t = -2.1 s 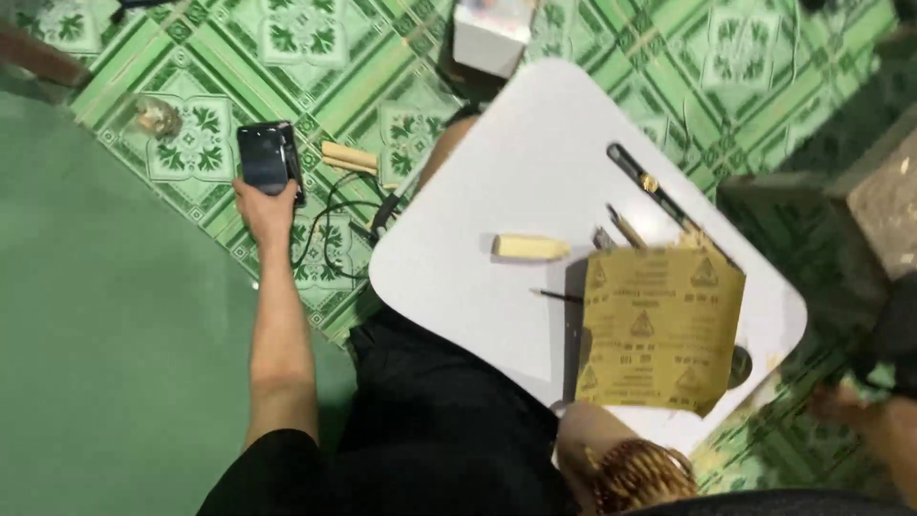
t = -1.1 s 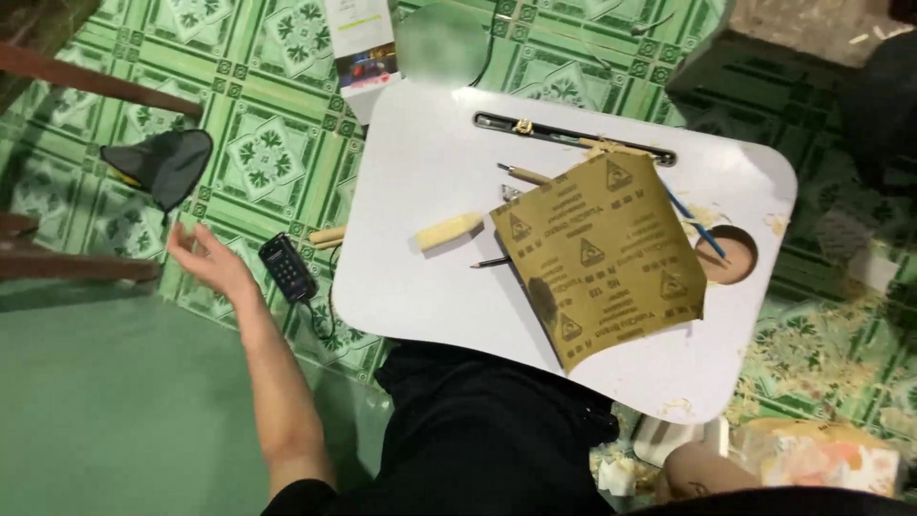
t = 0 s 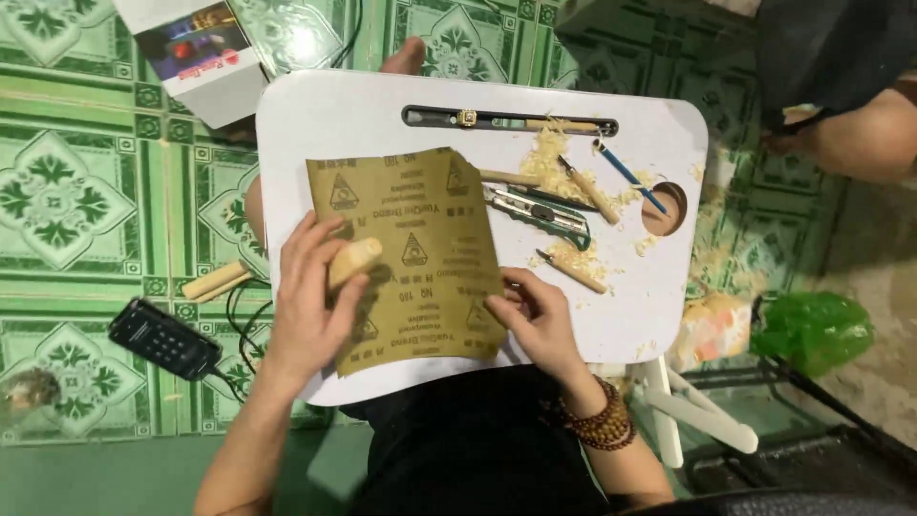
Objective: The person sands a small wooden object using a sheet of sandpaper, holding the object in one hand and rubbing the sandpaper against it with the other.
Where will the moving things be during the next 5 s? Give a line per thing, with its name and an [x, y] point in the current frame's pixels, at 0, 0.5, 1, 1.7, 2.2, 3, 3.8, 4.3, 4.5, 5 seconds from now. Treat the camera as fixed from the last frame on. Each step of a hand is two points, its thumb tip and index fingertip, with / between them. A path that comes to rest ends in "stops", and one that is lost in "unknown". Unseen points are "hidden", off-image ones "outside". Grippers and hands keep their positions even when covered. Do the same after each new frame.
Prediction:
small carved wooden piece: [354, 261] [329, 242] [369, 246] [363, 291] [371, 293] [551, 321] [433, 276] [535, 285] [562, 281] [479, 257]
sheet of sandpaper: [408, 261] [454, 266] [480, 257] [473, 247] [472, 250] [534, 262] [550, 256] [582, 310] [596, 324] [537, 321]
left hand: [365, 271]/[355, 244] [338, 251]/[343, 230] [388, 254]/[385, 234] [393, 301]/[372, 275] [395, 300]/[384, 279] [557, 343]/[557, 303] [449, 300]/[428, 268] [557, 300]/[549, 286] [587, 294]/[586, 272] [495, 276]/[488, 237]
right hand: [481, 296]/[488, 270] [522, 253]/[537, 226] [482, 309]/[474, 283] [436, 317]/[413, 295] [436, 325]/[421, 305] [595, 262]/[583, 262] [452, 260]/[464, 257] [587, 312]/[586, 294] [608, 313]/[602, 294] [522, 262]/[524, 244]

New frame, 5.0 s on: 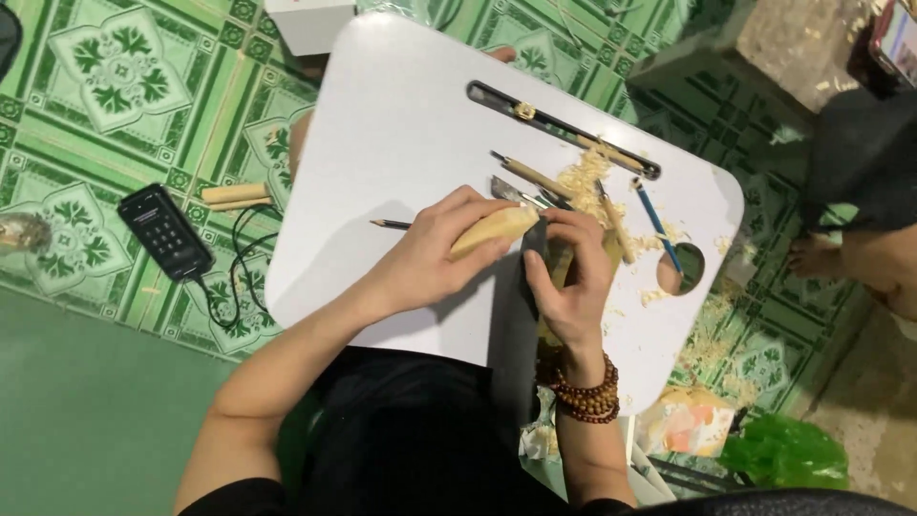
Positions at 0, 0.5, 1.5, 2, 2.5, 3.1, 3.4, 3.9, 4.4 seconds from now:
small carved wooden piece: [494, 229] [432, 166] [432, 165] [434, 167] [436, 170] [438, 172] [442, 183] stops
sheet of sandpaper: [527, 315] [513, 267] [500, 247] [503, 250] [505, 254] [498, 255] [508, 267] [523, 263] [532, 251]
left hand: [507, 242]/[511, 208] [434, 177]/[433, 152] [432, 174]/[430, 149] [434, 176]/[432, 149] [435, 179]/[434, 150] [434, 183]/[438, 152] [445, 196]/[443, 164] [443, 194]/[443, 171] [442, 194]/[442, 174]
right hand: [534, 244]/[542, 227] [463, 191]/[461, 183] [461, 177]/[454, 167] [461, 182]/[456, 174] [458, 186]/[454, 176] [476, 184]/[474, 178] [501, 195]/[499, 188] [454, 229]/[458, 193] [462, 221]/[452, 184]

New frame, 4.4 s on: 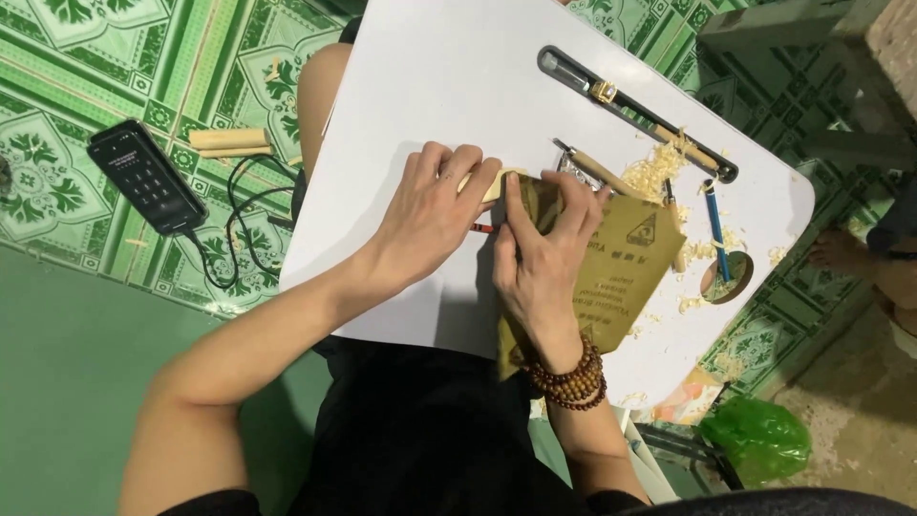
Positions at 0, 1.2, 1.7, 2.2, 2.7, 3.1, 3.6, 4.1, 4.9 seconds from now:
small carved wooden piece: [489, 185] [498, 186] [501, 191] [502, 193] [494, 195] [491, 196] [492, 196] [496, 198] [497, 258]
sheet of sandpaper: [587, 272] [607, 259] [617, 247] [618, 248] [603, 246] [614, 234] [628, 225] [648, 213] [770, 436]
left hand: [490, 192]/[493, 169] [483, 200]/[495, 176] [494, 200]/[497, 177] [495, 198]/[497, 173] [486, 205]/[497, 175] [478, 202]/[495, 173] [483, 205]/[494, 176] [492, 215]/[512, 175] [911, 412]/outside
right hand: [509, 224]/[503, 181] [511, 238]/[503, 197] [518, 212]/[512, 168] [515, 228]/[512, 178] [503, 231]/[493, 184] [513, 221]/[504, 175] [526, 230]/[512, 175] [556, 236]/[555, 231] [796, 428]/[852, 385]

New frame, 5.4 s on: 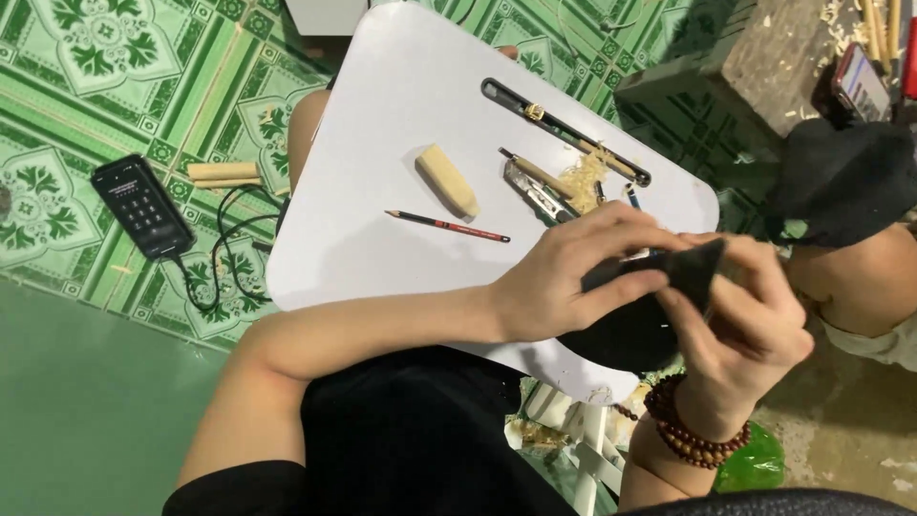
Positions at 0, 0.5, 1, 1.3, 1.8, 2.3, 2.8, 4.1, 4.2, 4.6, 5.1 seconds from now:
sheet of sandpaper: [645, 304] [626, 255] [584, 220] [580, 208] [574, 212] [574, 211] [576, 214] [577, 236] [577, 222] [578, 208] [577, 199]
left hand: [656, 281]/[683, 248] [464, 225]/[431, 133] [457, 232]/[472, 143] [453, 235]/[471, 148] [450, 236]/[471, 148] [449, 236]/[471, 148] [450, 237]/[471, 149] [451, 237]/[474, 138] [452, 239]/[477, 134] stops
right hand: [662, 277]/[676, 261] [552, 218]/[527, 210] [488, 196]/[472, 192] [489, 179]/[472, 171] [481, 182]/[470, 180] [486, 177]/[470, 176] [489, 181]/[472, 175] [485, 207]/[471, 203] [486, 186]/[470, 177] [477, 171]/[466, 165] [481, 160]/[470, 151]

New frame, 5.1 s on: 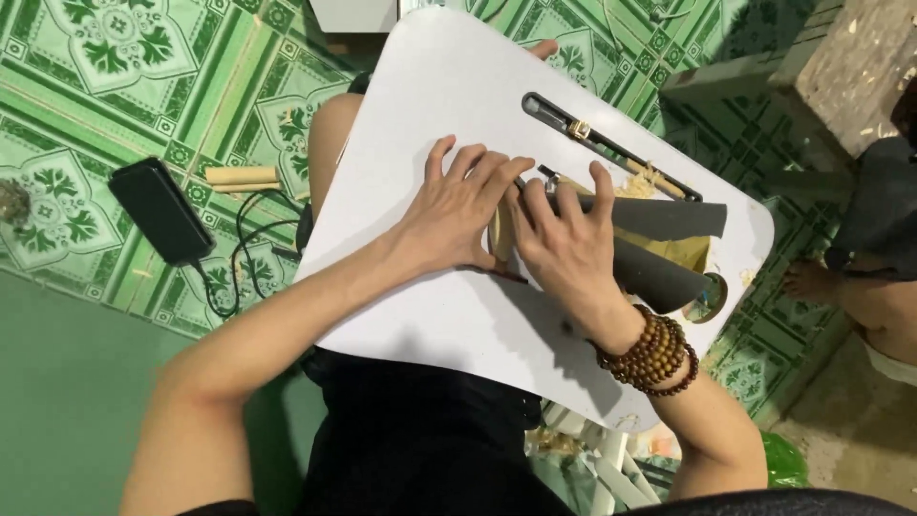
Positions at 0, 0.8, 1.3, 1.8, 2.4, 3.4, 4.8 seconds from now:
small carved wooden piece: [500, 222] [504, 224] [506, 219] [508, 219] [564, 221] [633, 304] [623, 288]
sheet of sandpaper: [635, 247] [640, 240] [652, 245] [665, 242] [781, 318] [727, 358] [694, 367]
left hand: [487, 265]/[526, 161] [491, 267]/[527, 157] [499, 268]/[521, 173] [501, 266]/[519, 172] [566, 295]/[596, 145] [627, 319]/[679, 252] [593, 320]/[635, 190]
right hand: [527, 196]/[515, 185] [537, 205]/[517, 194] [541, 238]/[524, 227] [560, 217]/[548, 203] [871, 278]/outside [645, 299]/[654, 279] [601, 333]/[593, 320]

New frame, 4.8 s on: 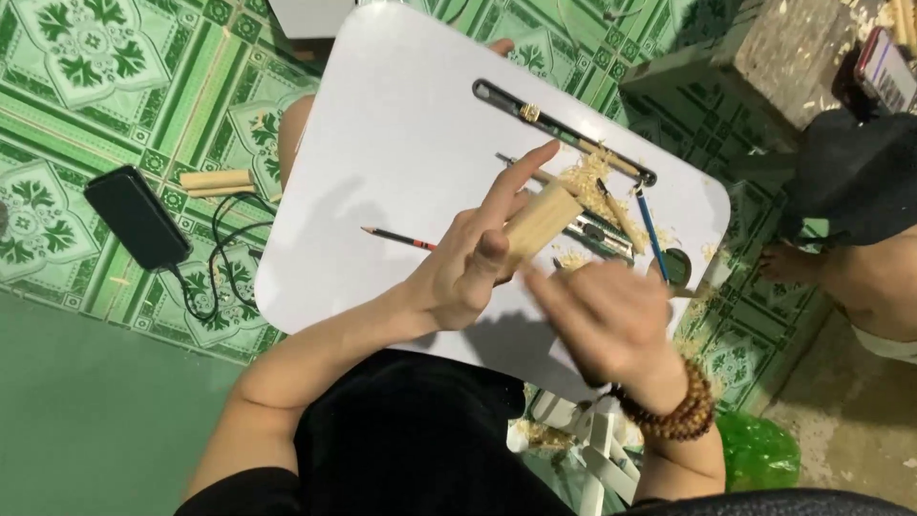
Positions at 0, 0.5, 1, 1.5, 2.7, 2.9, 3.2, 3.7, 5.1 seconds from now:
small carved wooden piece: [537, 225] [535, 225] [527, 216] [515, 224] [445, 190] stops
sheet of sandpaper: [623, 308] [598, 311] [598, 312] [589, 327] [508, 294] stops
left hand: [493, 240]/[554, 142] [486, 218]/[572, 177] [496, 204]/[548, 141] [525, 244]/[501, 147] [449, 203]/[437, 164] stops
right hand: [539, 285]/[528, 271] [533, 281]/[520, 276] [542, 273]/[524, 266] [579, 263]/[577, 241] [470, 204]/[465, 186] [472, 202]/[465, 183] stops

